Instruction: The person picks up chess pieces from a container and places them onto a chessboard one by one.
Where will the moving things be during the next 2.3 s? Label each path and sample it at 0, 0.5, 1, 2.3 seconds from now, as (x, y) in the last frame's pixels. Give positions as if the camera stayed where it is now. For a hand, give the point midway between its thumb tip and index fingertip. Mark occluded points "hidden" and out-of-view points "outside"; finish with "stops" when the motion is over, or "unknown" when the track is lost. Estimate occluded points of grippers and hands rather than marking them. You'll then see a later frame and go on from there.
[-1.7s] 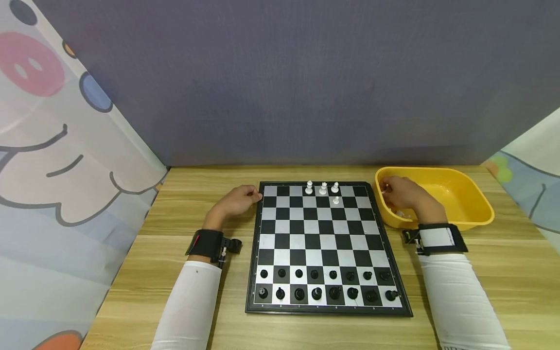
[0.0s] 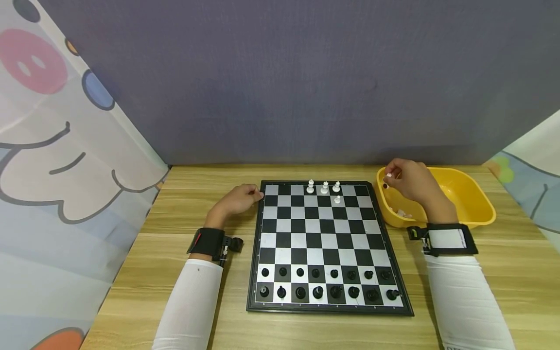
white chess rook: (388, 176) (382, 174) (376, 175) (339, 177)
right hand: (390, 177) (384, 175) (380, 172) (346, 175)

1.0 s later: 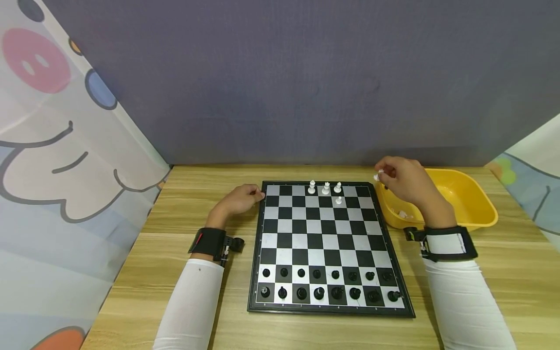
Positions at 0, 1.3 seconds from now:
white chess rook: (378, 176) (341, 178)
right hand: (382, 173) (348, 175)

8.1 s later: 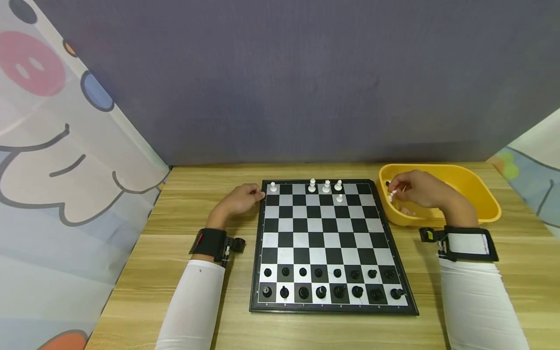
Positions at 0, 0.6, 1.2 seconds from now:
white chess bishop: (391, 196) (390, 184) (378, 186)
right hand: (397, 196) (398, 184) (386, 185)

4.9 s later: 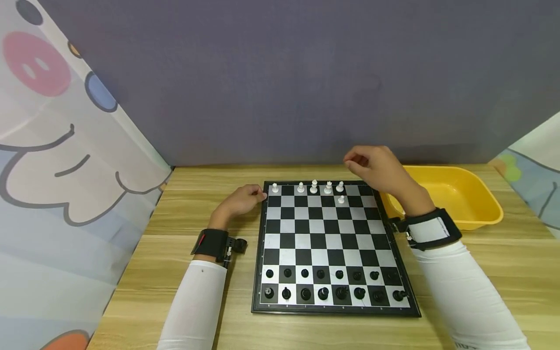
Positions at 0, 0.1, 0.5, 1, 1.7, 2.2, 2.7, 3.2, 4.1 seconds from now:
right hand: (348, 164) (361, 164) (388, 175) (394, 194) (394, 198) (393, 198) (395, 194) (395, 188) (399, 177)

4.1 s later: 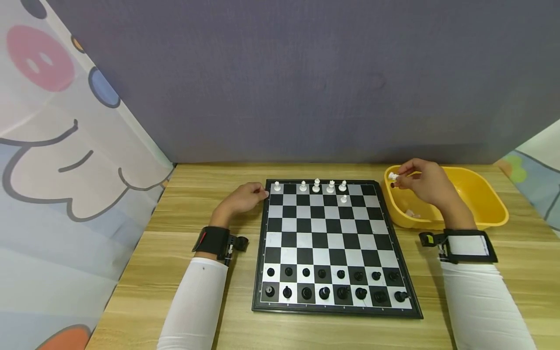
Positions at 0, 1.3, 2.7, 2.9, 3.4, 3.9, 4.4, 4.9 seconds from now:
white chess knight: (393, 176) (360, 181) (357, 186) stops
right hand: (403, 177) (366, 181) (362, 183) (361, 184) (361, 183) (373, 175) (396, 178) (402, 186)

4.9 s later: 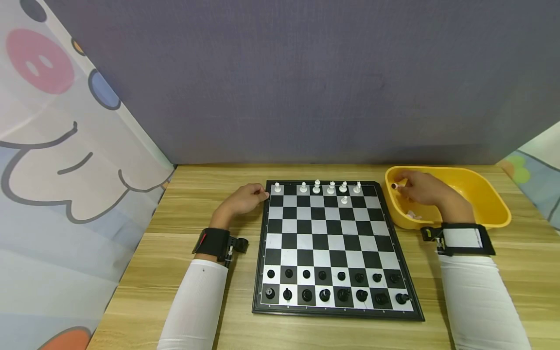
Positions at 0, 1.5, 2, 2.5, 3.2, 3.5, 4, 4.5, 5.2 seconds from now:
white chess rook: (396, 186) (398, 188) (396, 178) (383, 180) (372, 188) stops
right hand: (402, 187) (410, 185) (406, 174) (391, 177) (377, 186) (377, 186) (377, 187) (392, 180) (413, 213)

